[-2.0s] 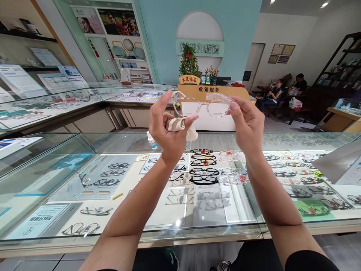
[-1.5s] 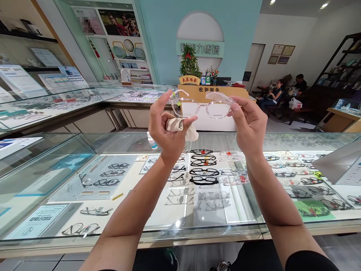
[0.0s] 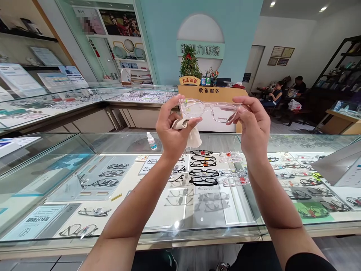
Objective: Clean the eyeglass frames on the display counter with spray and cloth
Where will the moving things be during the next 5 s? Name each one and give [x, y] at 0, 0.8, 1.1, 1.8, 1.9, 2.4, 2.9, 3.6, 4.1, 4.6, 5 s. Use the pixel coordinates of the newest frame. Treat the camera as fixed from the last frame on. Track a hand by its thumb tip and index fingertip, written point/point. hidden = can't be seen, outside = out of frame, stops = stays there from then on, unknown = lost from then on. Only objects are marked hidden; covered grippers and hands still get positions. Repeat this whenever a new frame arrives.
clear eyeglass frames: [209, 110] [212, 122] [214, 124] [214, 119] [220, 123] [243, 155] [237, 154] hidden hidden hidden hidden
translucent pink eyeglass frames: hidden hidden hidden hidden hidden hidden hidden [236, 152] [221, 145] [196, 154] [199, 154]
beige cleaning cloth: [188, 132] [192, 139] [194, 140] [203, 145] [207, 148] [234, 151] [232, 156] [231, 151] [205, 159] [186, 172] [189, 173]
left hand: [203, 121]/[183, 99] [211, 128]/[198, 99] [211, 129]/[200, 103] [221, 125]/[213, 130] [223, 130]/[217, 133] [238, 157]/[234, 158] [233, 162]/[229, 161] [231, 157]/[230, 154] [224, 150]/[214, 149] [199, 157]/[194, 157] [200, 159]/[197, 159]
right hand: [240, 108]/[230, 102] [223, 119]/[222, 122] [216, 124]/[216, 128] [216, 130]/[212, 130] [223, 136]/[219, 138] [262, 140]/[271, 147] [261, 143]/[269, 147] [259, 143]/[269, 148] [252, 142]/[262, 151] [198, 159]/[201, 161] [200, 162]/[203, 165]

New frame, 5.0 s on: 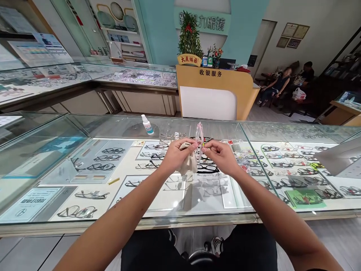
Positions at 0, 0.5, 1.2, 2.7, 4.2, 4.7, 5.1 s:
translucent pink eyeglass frames: [200, 140] [198, 140] [204, 140] [180, 127] [230, 125] [228, 125] [227, 126]
beige cleaning cloth: [188, 160] [185, 156] [190, 161] [179, 152] [209, 202] [201, 201] [201, 201]
left hand: [201, 146]/[197, 146] [198, 141]/[196, 143] [202, 146]/[200, 147] [183, 130]/[179, 134] [213, 195]/[215, 186] [207, 174]/[195, 172] [152, 121]/[142, 123]
right hand: [201, 149]/[204, 153] [222, 132]/[222, 131] [202, 146]/[211, 129] [206, 144]/[215, 145] [217, 134]/[215, 130] stops

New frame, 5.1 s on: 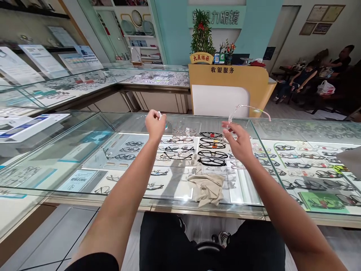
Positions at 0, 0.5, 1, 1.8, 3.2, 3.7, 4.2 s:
translucent pink eyeglass frames: [234, 120] [234, 119] [226, 92] [212, 101] [224, 97] stops
small white spray bottle: [159, 116] [168, 108] [187, 93] [194, 101] [159, 117] [160, 120] [159, 120]
right hand: [224, 130]/[220, 125] [225, 128]/[220, 126] [217, 94]/[209, 102] [209, 101]/[199, 113] [221, 94]/[210, 102] stops

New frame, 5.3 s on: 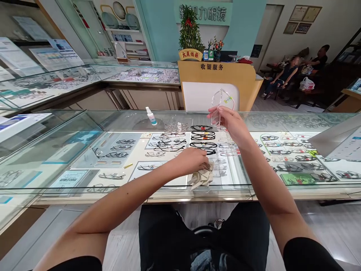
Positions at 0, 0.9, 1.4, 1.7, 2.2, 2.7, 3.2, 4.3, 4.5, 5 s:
translucent pink eyeglass frames: [221, 108] [225, 96] [211, 81] [204, 88] [199, 92] [198, 94] [199, 94] stops
beige cleaning cloth: [202, 175] [201, 154] [189, 98] [189, 90] [192, 90] [197, 91] [197, 91] [198, 85] stops
left hand: [203, 167]/[204, 167] [211, 141]/[205, 141] [187, 80]/[186, 82] [187, 78]/[183, 83] [196, 83]/[187, 89] [197, 82]/[188, 87] [200, 82]/[196, 96] [205, 88]/[200, 94] [206, 86]/[200, 93] [196, 71]/[203, 87]
right hand: [216, 106]/[209, 113] [221, 93]/[212, 102] [208, 78]/[198, 91] [201, 89]/[193, 99] [196, 94]/[191, 105] [196, 96]/[192, 107] [198, 97]/[193, 108] [200, 98]/[196, 111] stops

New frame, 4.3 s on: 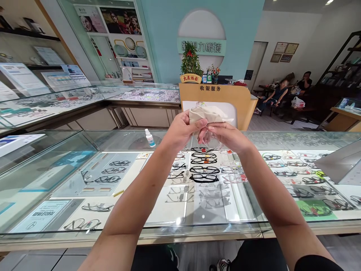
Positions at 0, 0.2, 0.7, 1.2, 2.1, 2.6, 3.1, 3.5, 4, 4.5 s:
translucent pink eyeglass frames: [205, 124] [205, 125] [207, 124] [206, 124] [204, 123] [206, 123] [220, 108] [212, 110] [214, 109] [216, 107]
beige cleaning cloth: [205, 118] [205, 119] [206, 118] [205, 117] [203, 118] [205, 119] [209, 130] stops
left hand: [213, 121]/[206, 123] [213, 119]/[205, 122] [204, 105]/[209, 117] [211, 115]/[204, 119] [214, 119]/[205, 116] [200, 106]/[203, 116] [208, 113]/[208, 124] [215, 119]/[210, 130] [220, 125]/[216, 127] [218, 121]/[215, 126]
right hand: [206, 128]/[201, 140] [206, 130]/[201, 142] [206, 128]/[201, 141] [206, 127]/[201, 139] [208, 127]/[204, 140] [210, 124]/[205, 136] [222, 110]/[211, 114] [215, 113]/[203, 117] [215, 111]/[205, 116] [218, 109]/[206, 113]

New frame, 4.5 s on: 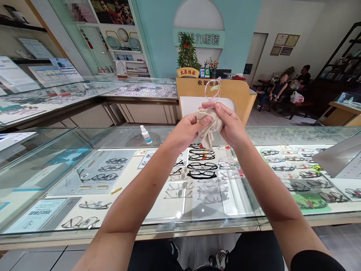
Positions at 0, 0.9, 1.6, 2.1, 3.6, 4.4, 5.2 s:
translucent pink eyeglass frames: [213, 102] [211, 104] [214, 102] [207, 106] [223, 102] [217, 124] [203, 100]
beige cleaning cloth: [208, 126] [207, 130] [205, 128] [207, 129] [182, 127] [190, 123] [177, 114]
left hand: [214, 116]/[212, 122] [217, 117]/[208, 126] [202, 106]/[205, 120] [218, 124]/[208, 127] [192, 104]/[192, 112] [215, 131]/[205, 104] [196, 108]/[176, 82]
right hand: [214, 103]/[202, 108] [210, 107]/[198, 111] [217, 103]/[204, 107] [209, 108]/[196, 111] [228, 99]/[216, 108] [219, 119]/[215, 134] [233, 94]/[225, 98]

